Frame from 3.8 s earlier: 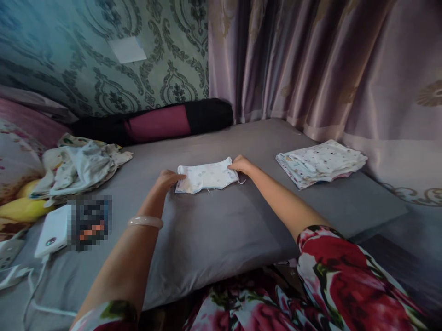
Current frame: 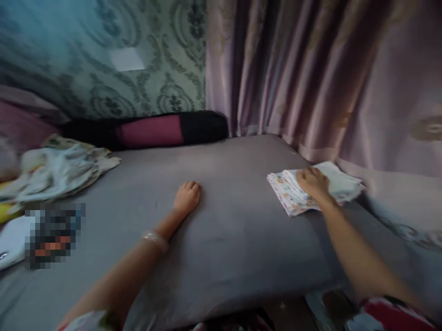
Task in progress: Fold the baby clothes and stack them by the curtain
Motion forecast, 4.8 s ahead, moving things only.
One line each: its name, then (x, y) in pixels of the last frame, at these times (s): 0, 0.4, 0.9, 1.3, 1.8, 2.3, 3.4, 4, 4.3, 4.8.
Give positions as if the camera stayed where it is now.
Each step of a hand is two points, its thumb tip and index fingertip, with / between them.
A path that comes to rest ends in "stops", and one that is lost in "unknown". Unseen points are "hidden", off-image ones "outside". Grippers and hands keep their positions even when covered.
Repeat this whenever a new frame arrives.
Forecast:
white patterned long-sleeved baby shirt: hidden hidden hidden hidden hidden hidden (31, 149) (17, 125) (66, 136) (127, 160)
left hand: (199, 190)/(200, 188) (198, 190)/(198, 190) (199, 190)/(197, 190) (200, 189)/(198, 189) (150, 188)/(157, 186) (44, 192)/(51, 187) (6, 129)/(8, 133) outside outside (93, 122)/(116, 119)

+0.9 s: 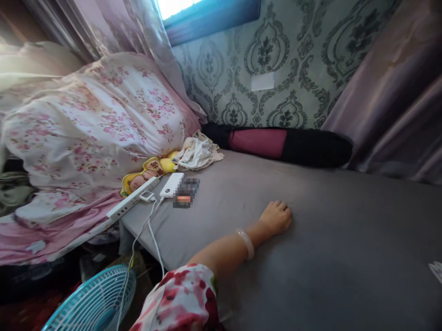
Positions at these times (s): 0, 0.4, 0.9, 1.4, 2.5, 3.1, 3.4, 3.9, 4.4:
white patterned long-sleeved baby shirt: hidden hidden hidden hidden (195, 138) (203, 126) (224, 138) (262, 168) (272, 189)
left hand: (291, 218)/(286, 216) (291, 218)/(287, 215) (244, 191)/(248, 192) (188, 165)/(190, 163) (192, 126)/(191, 128) (198, 101)/(200, 98) (213, 104)/(218, 102) (258, 135)/(266, 134) (279, 167)/(279, 161)

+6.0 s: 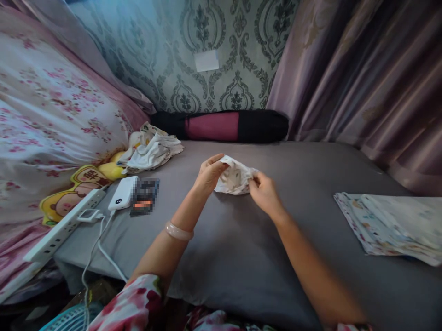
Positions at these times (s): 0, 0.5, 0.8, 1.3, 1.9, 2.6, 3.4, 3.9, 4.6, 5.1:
white patterned long-sleeved baby shirt: (234, 177) (257, 185) (259, 188) (262, 196) (260, 198) (267, 191) (277, 191) (275, 190) (250, 175) (248, 166)
left hand: (227, 165)/(226, 155) (240, 176)/(243, 166) (241, 176)/(248, 166) (259, 179)/(262, 180) (261, 174)/(257, 177) (252, 179)/(254, 177) (276, 188)/(274, 187) (261, 170)/(258, 175) (226, 145)/(221, 143) (222, 134)/(218, 136)
right hand: (248, 179)/(246, 180) (273, 166)/(270, 168) (277, 170)/(273, 170) (283, 180)/(278, 182) (265, 181)/(262, 184) (296, 170)/(295, 175) (305, 169)/(303, 173) (311, 168)/(309, 171) (287, 152)/(285, 156) (280, 139)/(282, 140)

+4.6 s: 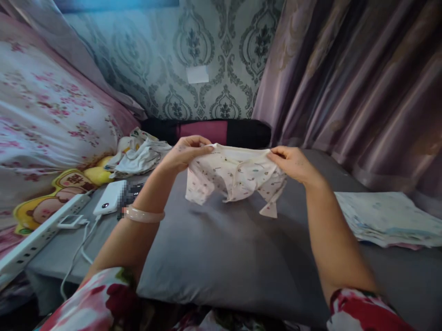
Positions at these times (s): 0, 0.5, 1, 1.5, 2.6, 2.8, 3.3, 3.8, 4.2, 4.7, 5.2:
white patterned long-sleeved baby shirt: (236, 175) (234, 167) (238, 148) (236, 151) (241, 155) (241, 161) (242, 156) (238, 196) (237, 201) (235, 200) (233, 186)
left hand: (214, 148)/(210, 147) (211, 139)/(208, 141) (215, 123)/(212, 127) (214, 127)/(212, 130) (222, 123)/(221, 127) (224, 126)/(221, 131) (214, 128)/(216, 131) (220, 154)/(220, 158) (224, 172)/(222, 173) (224, 169)/(222, 171) (223, 160)/(221, 161)
right hand: (266, 155)/(265, 158) (261, 144)/(263, 145) (266, 127)/(266, 130) (262, 132)/(264, 135) (269, 128)/(269, 131) (266, 127)/(268, 132) (269, 129)/(267, 132) (260, 156)/(259, 158) (253, 173)/(253, 173) (249, 171)/(250, 172) (246, 162)/(248, 163)

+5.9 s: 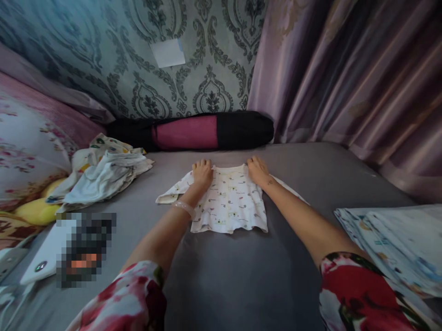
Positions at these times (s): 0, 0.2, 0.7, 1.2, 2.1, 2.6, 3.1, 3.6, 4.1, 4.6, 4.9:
left hand: (212, 169)/(210, 164) (223, 177)/(218, 171) (224, 180)/(218, 171) (224, 180)/(218, 171) (247, 197)/(247, 195) (268, 230)/(264, 221) (269, 224)/(265, 225) (280, 232)/(275, 230) (279, 231)/(274, 230) (277, 229)/(273, 229) (277, 227)/(273, 228)
right hand: (249, 166)/(248, 165) (234, 177)/(239, 169) unknown

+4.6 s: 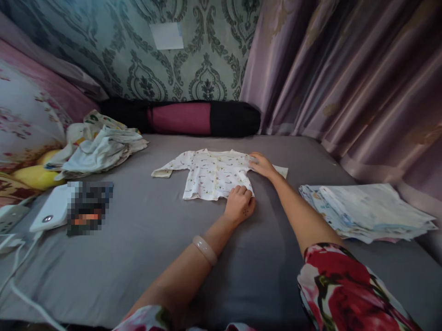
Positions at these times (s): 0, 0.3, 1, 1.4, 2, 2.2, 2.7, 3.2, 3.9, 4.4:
left hand: (253, 198)/(251, 199) (254, 196)/(251, 198) (254, 199)/(254, 201) (233, 215)/(237, 212) (186, 197)/(184, 197) (186, 190)/(187, 191) (179, 186)/(180, 181) (178, 191)/(182, 179) (208, 198)/(209, 194) (212, 194)/(213, 194)
right hand: (250, 162)/(246, 157) (250, 171)/(243, 171) (236, 173)/(228, 169) (226, 182)/(226, 173) (225, 182)/(226, 173) (226, 182)/(226, 173) (226, 183)/(226, 173) (224, 191)/(221, 181) (222, 184)/(220, 188) (225, 179)/(224, 181)

